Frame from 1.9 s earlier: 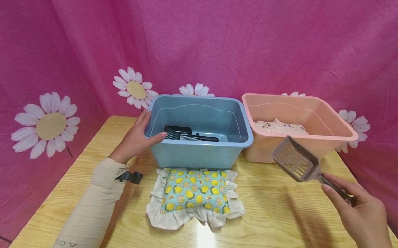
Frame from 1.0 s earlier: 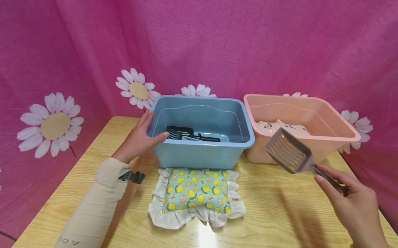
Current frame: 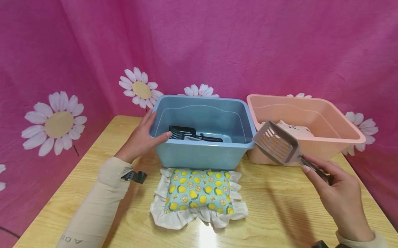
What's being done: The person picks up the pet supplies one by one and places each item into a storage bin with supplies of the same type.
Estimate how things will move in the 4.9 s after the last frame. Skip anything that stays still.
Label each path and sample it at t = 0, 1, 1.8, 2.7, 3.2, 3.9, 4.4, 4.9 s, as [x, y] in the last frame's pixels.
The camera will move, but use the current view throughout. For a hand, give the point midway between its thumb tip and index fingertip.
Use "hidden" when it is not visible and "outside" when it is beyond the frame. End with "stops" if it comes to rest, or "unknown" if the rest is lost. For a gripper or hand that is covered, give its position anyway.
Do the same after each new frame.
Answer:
brown slotted litter scoop: [287, 149] [270, 141] [262, 131] [251, 122] [242, 117] [230, 113] [218, 110] [209, 109]
right hand: [303, 160] [285, 150] [277, 140] [265, 130] [257, 125] [245, 119] [233, 115] [224, 115]

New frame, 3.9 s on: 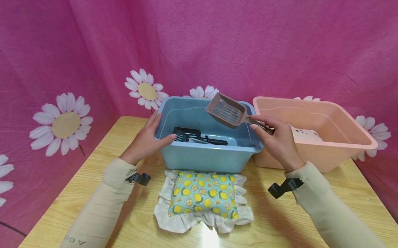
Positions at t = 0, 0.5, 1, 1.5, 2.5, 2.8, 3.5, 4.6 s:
brown slotted litter scoop: [236, 115] [224, 112] [214, 112] [213, 114] [207, 128] [208, 128] [208, 130] [201, 141]
right hand: [251, 122] [239, 117] [230, 117] [229, 119] [226, 126] stops

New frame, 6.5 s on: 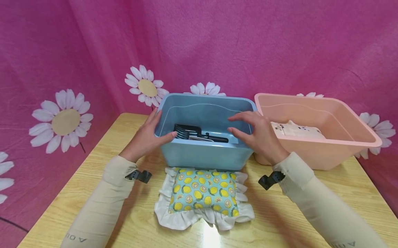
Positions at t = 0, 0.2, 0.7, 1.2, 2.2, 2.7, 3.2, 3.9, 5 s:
right hand: [230, 126] [228, 128] [223, 138] [218, 150] [205, 174] [203, 185] [205, 192] stops

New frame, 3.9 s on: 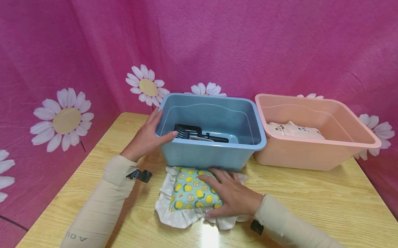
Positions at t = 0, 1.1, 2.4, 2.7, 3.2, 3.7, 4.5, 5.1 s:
lemon-print pillow with white ruffle: [205, 192] [206, 194] [215, 198] [223, 192] [236, 187] [248, 188] [269, 168] [285, 146]
right hand: [204, 192] [204, 193] [217, 193] [227, 187] [241, 182] [254, 184] [273, 170] [288, 148]

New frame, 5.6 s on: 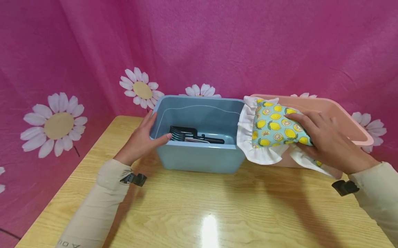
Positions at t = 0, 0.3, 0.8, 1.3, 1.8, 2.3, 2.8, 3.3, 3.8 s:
lemon-print pillow with white ruffle: [286, 127] [291, 122] [297, 114] [294, 114] [290, 115] [288, 116] [286, 119] stops
right hand: [289, 131] [293, 127] [297, 118] [291, 118] [284, 117] [281, 118] stops

